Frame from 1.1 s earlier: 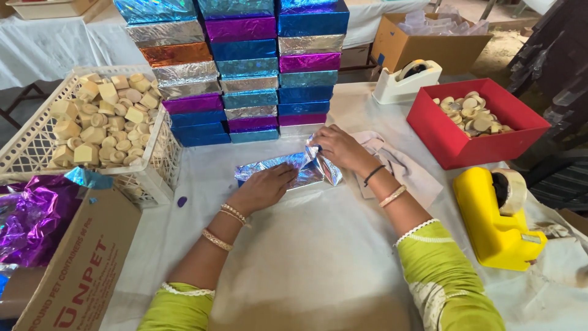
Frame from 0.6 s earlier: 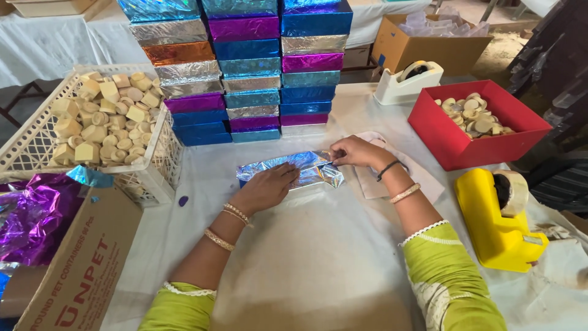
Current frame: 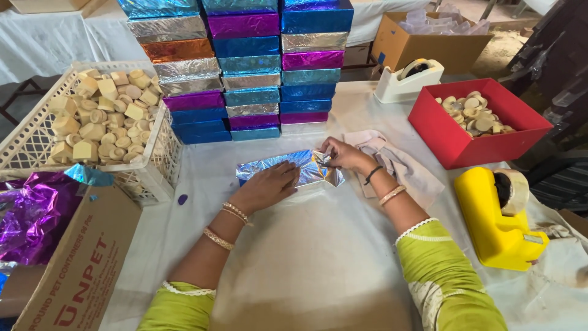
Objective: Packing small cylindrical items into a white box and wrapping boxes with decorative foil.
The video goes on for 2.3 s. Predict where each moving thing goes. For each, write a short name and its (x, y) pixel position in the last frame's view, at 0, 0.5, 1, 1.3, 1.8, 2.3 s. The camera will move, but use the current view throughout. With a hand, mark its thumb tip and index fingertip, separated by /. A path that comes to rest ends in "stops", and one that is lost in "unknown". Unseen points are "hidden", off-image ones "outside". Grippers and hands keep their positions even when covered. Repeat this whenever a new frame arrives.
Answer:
right hand: (324, 164)/(321, 152) (330, 137)/(327, 133) (315, 155)/(314, 153) (314, 157)/(311, 156) (313, 169)/(311, 147) (318, 172)/(311, 152)

